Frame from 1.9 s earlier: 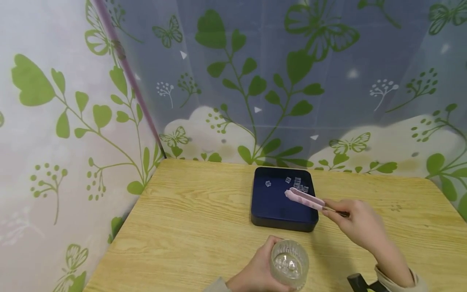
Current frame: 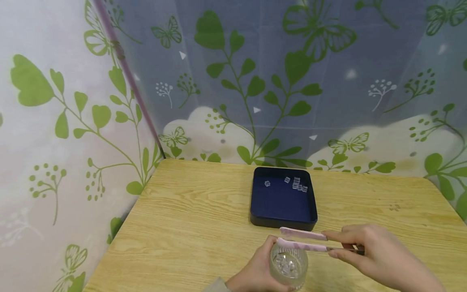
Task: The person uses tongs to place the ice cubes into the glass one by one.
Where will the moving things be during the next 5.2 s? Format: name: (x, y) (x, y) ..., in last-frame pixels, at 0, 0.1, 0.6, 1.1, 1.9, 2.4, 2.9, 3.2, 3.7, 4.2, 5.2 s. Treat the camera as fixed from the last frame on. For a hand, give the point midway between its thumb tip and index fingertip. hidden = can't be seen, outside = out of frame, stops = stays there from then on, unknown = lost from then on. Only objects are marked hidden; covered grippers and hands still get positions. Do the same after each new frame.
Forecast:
pink-tipped tongs: (320, 243) (320, 238) (315, 218) (310, 196) (305, 195) (302, 192) (302, 198) (304, 198) (311, 196) (319, 198) (321, 248)
clear ice cube: (295, 186) (295, 186) (295, 186) (295, 186) (295, 186) (295, 186) (290, 188) (289, 189) (294, 184) (296, 185) (284, 239)
right hand: (320, 238) (320, 234) (316, 216) (312, 198) (306, 198) (303, 197) (303, 199) (305, 199) (312, 196) (320, 200) (323, 247)

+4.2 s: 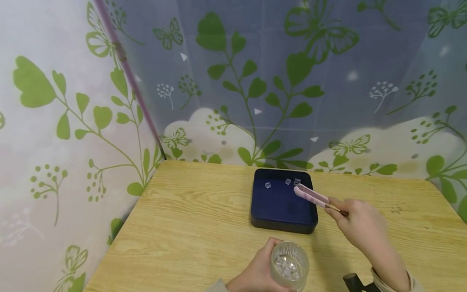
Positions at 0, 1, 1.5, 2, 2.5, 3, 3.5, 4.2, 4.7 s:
pink-tipped tongs: (320, 200) (322, 250) (322, 259) (322, 249) (317, 219) (309, 198) (308, 193) (306, 198) (305, 196)
clear ice cube: (297, 187) (285, 241) (286, 252) hidden hidden hidden hidden hidden hidden
right hand: (321, 202) (324, 249) (324, 258) (322, 246) (316, 217) (312, 198) (309, 194) (307, 200) (305, 203)

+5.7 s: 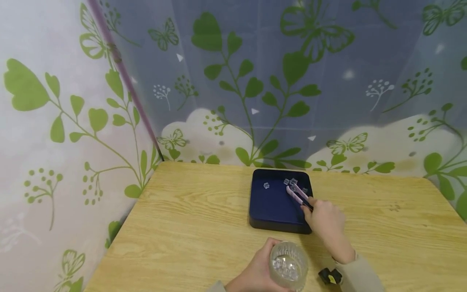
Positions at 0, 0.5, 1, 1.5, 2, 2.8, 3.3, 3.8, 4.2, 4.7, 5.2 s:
pink-tipped tongs: (301, 196) (305, 197) (314, 198) (321, 207) (327, 234) (325, 253) (324, 249) (319, 214) (312, 194) (307, 191) (301, 189)
clear ice cube: (291, 187) (290, 187) (294, 185) (291, 195) (288, 224) hidden hidden hidden hidden hidden hidden
right hand: (302, 200) (305, 198) (314, 197) (320, 206) (329, 231) (328, 257) (325, 246) (318, 211) (313, 194) (308, 192) (303, 191)

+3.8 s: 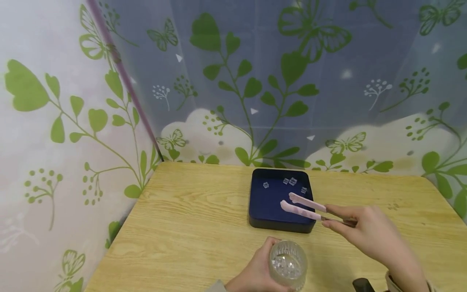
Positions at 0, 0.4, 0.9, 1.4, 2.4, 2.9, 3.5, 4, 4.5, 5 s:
pink-tipped tongs: (318, 213) (311, 193) (306, 190) (300, 189) (308, 190) (319, 199) (326, 219) (325, 250) (321, 258) (321, 258)
clear ice cube: (293, 182) (293, 182) (293, 182) (293, 182) (293, 180) (295, 187) (290, 206) (285, 243) hidden hidden
right hand: (318, 210) (312, 193) (308, 191) (302, 190) (309, 191) (319, 198) (328, 217) (328, 247) (323, 256) (323, 256)

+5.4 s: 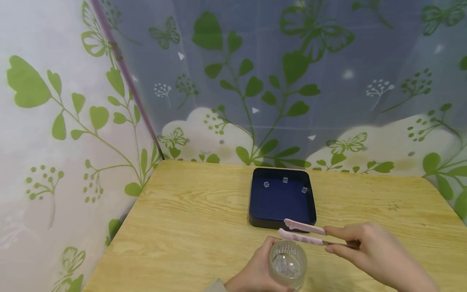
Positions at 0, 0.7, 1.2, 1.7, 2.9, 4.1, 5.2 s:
pink-tipped tongs: (319, 237) (292, 190) (283, 188) (283, 188) (308, 193) (327, 265) (317, 219)
clear ice cube: (266, 184) (266, 184) (266, 184) (265, 184) (279, 188) (287, 254) hidden
right hand: (317, 234) (294, 191) (284, 187) (284, 187) (309, 193) (330, 259) (319, 217)

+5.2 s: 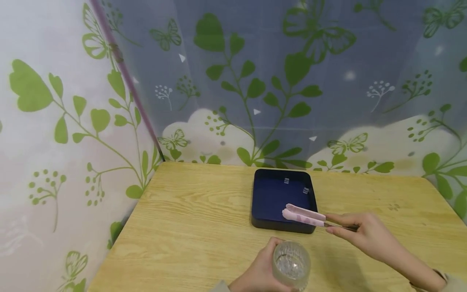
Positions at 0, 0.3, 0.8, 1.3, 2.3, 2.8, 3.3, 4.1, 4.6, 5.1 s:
pink-tipped tongs: (320, 220) (315, 203) (304, 190) (296, 187) (299, 188) (308, 194) (325, 210) (336, 268) (334, 270) (335, 257)
clear ice cube: (286, 181) (286, 181) (286, 181) (283, 181) (282, 183) (287, 186) (295, 198) (293, 249) (291, 250) hidden
right hand: (321, 218) (314, 202) (306, 189) (298, 188) (300, 189) (310, 193) (325, 210) (336, 265) (335, 268) (335, 253)

